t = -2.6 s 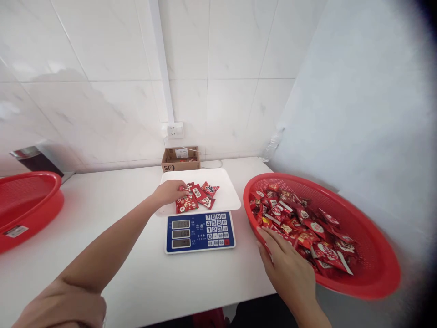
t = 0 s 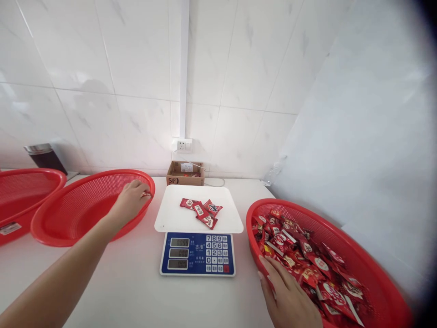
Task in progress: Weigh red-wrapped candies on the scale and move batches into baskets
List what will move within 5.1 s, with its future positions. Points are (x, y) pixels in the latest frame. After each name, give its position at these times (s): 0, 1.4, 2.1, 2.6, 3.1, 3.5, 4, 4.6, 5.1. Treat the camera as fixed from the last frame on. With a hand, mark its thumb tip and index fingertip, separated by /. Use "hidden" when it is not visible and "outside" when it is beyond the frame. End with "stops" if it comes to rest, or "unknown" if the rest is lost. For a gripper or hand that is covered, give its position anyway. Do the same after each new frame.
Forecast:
handful of red-wrapped candies: (145, 193) hidden (106, 224) stops
handful of red-wrapped candies: (193, 206) (142, 189) (132, 211) stops
pair of red-wrapped candies: (210, 214) (210, 214) (213, 214) (185, 197) (108, 204) stops
left hand: (149, 193)/(150, 195) (142, 188)/(146, 182) (215, 226)/(223, 209) (183, 197)/(190, 189) (157, 248)/(161, 242) (180, 277)/(180, 285) (180, 275)/(182, 277) (180, 273)/(181, 275) (180, 277)/(182, 276)
right hand: (262, 276)/(262, 259) (262, 275)/(263, 258) (262, 275)/(261, 257) (263, 275)/(261, 257) (267, 271)/(261, 254) (292, 270)/(287, 250) (296, 262)/(292, 250) (284, 230)/(280, 232) (267, 240)/(273, 238)

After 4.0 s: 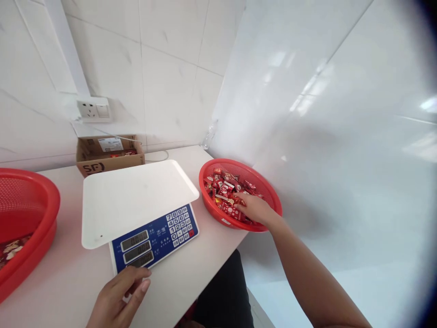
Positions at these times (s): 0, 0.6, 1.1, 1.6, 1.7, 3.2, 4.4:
red and white candy packet: hidden hidden hidden (208, 191) (192, 210) (146, 197) (146, 197)
left hand: (148, 281)/(151, 279) (147, 280)/(148, 278) (148, 282)/(150, 277) (145, 276)/(150, 268) (141, 275)/(150, 259) (140, 280)/(149, 265) (153, 281)/(156, 267)
right hand: (238, 203)/(233, 195) (229, 184)/(225, 186) (218, 196)/(220, 192) (213, 191)/(205, 189) (196, 208)/(189, 209) unknown

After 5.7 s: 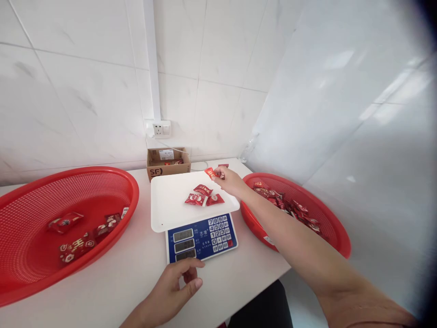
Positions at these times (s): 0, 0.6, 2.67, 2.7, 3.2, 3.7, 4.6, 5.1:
handful of small red candies: (215, 173) (209, 196) stops
left hand: (201, 277)/(204, 268) (203, 283)/(205, 271) (205, 290)/(207, 276) (204, 290)/(207, 276) (205, 293)/(209, 277) (205, 293)/(210, 278) (205, 289)/(210, 276) (205, 289)/(210, 274)
right hand: (213, 178)/(212, 176) (225, 186)/(214, 168) (268, 217)/(267, 210) (269, 218)/(268, 210) (277, 218)/(271, 215) unknown

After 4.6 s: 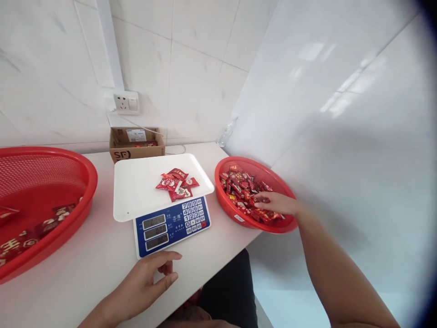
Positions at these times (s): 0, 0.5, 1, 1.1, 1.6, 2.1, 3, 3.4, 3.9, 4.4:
red candy packet with white label: hidden hidden hidden hidden hidden (162, 192) (153, 194) (152, 191) (147, 193) (149, 194)
left hand: (174, 271)/(181, 258) (175, 271)/(181, 256) (174, 272)/(182, 257) (174, 273)/(181, 257) (175, 276)/(181, 261) (173, 274)/(179, 259) (151, 205)/(157, 188) (166, 191)/(162, 172) (155, 195)/(159, 174) (161, 179)/(158, 170)
right hand: (256, 205)/(252, 199) (248, 200)/(242, 192) unknown

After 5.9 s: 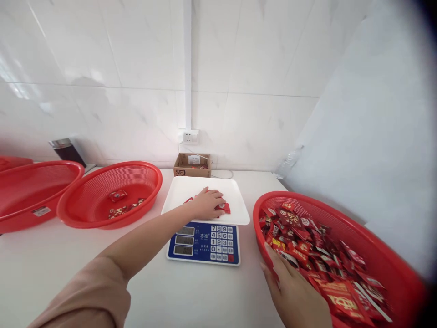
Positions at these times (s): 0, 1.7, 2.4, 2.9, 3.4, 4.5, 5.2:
red plastic basket: (111, 194) (18, 250) (57, 198) stops
red plastic basket: (36, 193) (36, 193) (113, 209) (112, 204) (118, 192) stops
red candy packet with white label: (190, 206) (190, 206) (190, 206) (190, 206) (190, 206) (168, 171) (152, 196)
left hand: (224, 213)/(227, 206) (79, 198)/(63, 183) (98, 180)/(90, 171) (100, 182)/(100, 176) (168, 190)/(168, 178) (174, 171)/(171, 172) (200, 194)/(211, 188)
right hand: (268, 264)/(265, 247) (264, 266)/(267, 245) (267, 262)/(267, 246) (266, 262)/(266, 245) (265, 258)/(265, 243) (258, 248)/(260, 234) (257, 249)/(259, 234)

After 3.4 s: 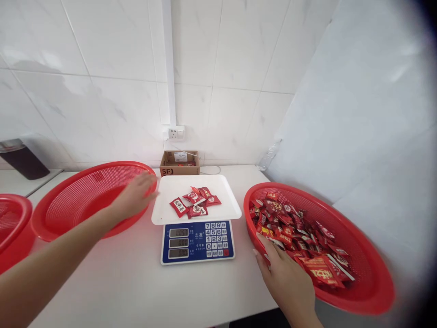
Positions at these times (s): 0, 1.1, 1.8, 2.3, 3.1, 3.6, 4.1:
handful of small red candies: (207, 196) (207, 196) (208, 195) (204, 191) (122, 205) stops
red candy packet with white label: (179, 207) (156, 172) (139, 201) stops
dark red candy packet: (197, 210) (197, 210) (197, 210) (197, 210) (197, 210) (202, 199) (212, 198)
left hand: (158, 193)/(157, 179) (163, 172)/(159, 173) (192, 194)/(203, 186) (192, 189)/(203, 190) (188, 205)/(191, 195) (202, 203)/(208, 191) (213, 202)/(216, 198)
right hand: (260, 248)/(258, 235) (252, 240)/(253, 226) (252, 241)/(253, 226) stops

